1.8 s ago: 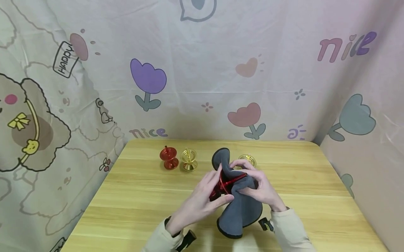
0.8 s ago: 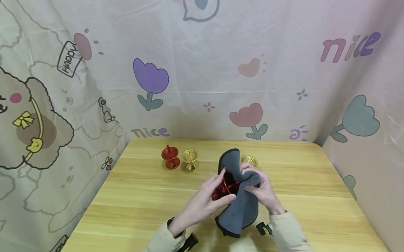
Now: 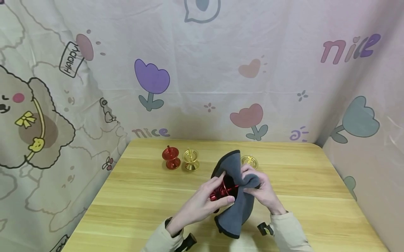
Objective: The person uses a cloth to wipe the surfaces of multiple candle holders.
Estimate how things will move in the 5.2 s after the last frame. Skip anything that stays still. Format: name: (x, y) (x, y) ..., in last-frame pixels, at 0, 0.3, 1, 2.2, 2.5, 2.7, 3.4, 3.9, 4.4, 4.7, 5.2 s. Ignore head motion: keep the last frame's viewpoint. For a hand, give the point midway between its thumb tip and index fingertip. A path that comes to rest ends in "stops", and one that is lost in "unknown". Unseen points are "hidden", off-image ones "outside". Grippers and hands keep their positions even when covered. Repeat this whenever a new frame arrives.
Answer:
gray cloth with pink underside: (241, 195) (241, 197) (239, 195) (238, 185) (235, 183) (235, 184) (236, 184) (235, 184) (234, 183) (235, 184) (237, 185)
red metal candle holder: (223, 190) (224, 190) (222, 187) (225, 183) (221, 180) (221, 181) (223, 181) (222, 180) (220, 179) (222, 182) (223, 182)
left hand: (227, 185) (230, 186) (225, 179) (215, 173) (218, 181) (215, 181) stops
right hand: (235, 187) (229, 189) (234, 185) (233, 177) (231, 174) stops

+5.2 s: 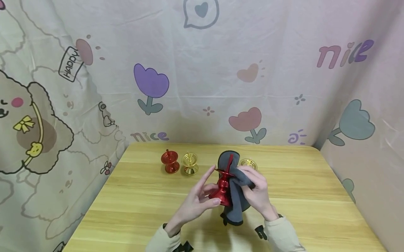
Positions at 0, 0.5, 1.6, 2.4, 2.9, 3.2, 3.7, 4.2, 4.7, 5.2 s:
gray cloth with pink underside: (237, 188) (237, 188) (239, 189) (234, 192) (237, 197) (234, 193) (240, 200) (238, 199) (236, 193) (235, 192)
right hand: (231, 176) (233, 177) (233, 177) (231, 185) (229, 184) (230, 184) (230, 183) (228, 182) (230, 182) (232, 183)

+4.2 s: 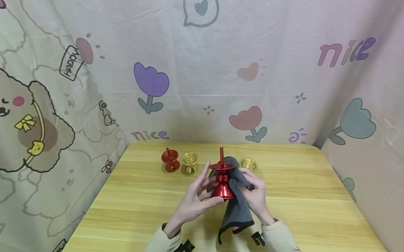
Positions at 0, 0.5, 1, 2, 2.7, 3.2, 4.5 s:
gray cloth with pink underside: (238, 198) (235, 191) (234, 191) (235, 191) (236, 192) (233, 190) (232, 191)

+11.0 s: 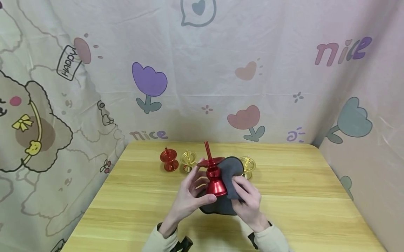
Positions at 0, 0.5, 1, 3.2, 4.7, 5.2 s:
gray cloth with pink underside: (229, 187) (232, 186) (228, 186) hidden hidden (240, 184)
red metal candle holder: (213, 174) (214, 176) (209, 181) (217, 163) stops
gold metal candle holder: (188, 162) (188, 162) (188, 162) (188, 162) (186, 160) (205, 173)
left hand: (207, 177) (207, 176) (206, 173) (210, 162) (182, 156) (208, 167)

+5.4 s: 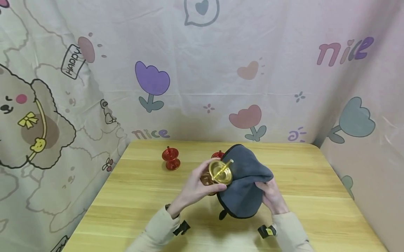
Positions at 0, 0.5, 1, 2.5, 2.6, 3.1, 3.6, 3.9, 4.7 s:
gray cloth with pink underside: (241, 184) (238, 188) (239, 195) (240, 193) (240, 194) (239, 194) (238, 193) (238, 188) (234, 185)
gold metal candle holder: (217, 176) (220, 180) (222, 187) (223, 190) (222, 191) (222, 192) (220, 192) (219, 190) (221, 185)
left hand: (220, 174) (226, 179) (230, 190) (224, 194) (224, 195) (223, 197) (221, 196) (219, 194) (216, 186)

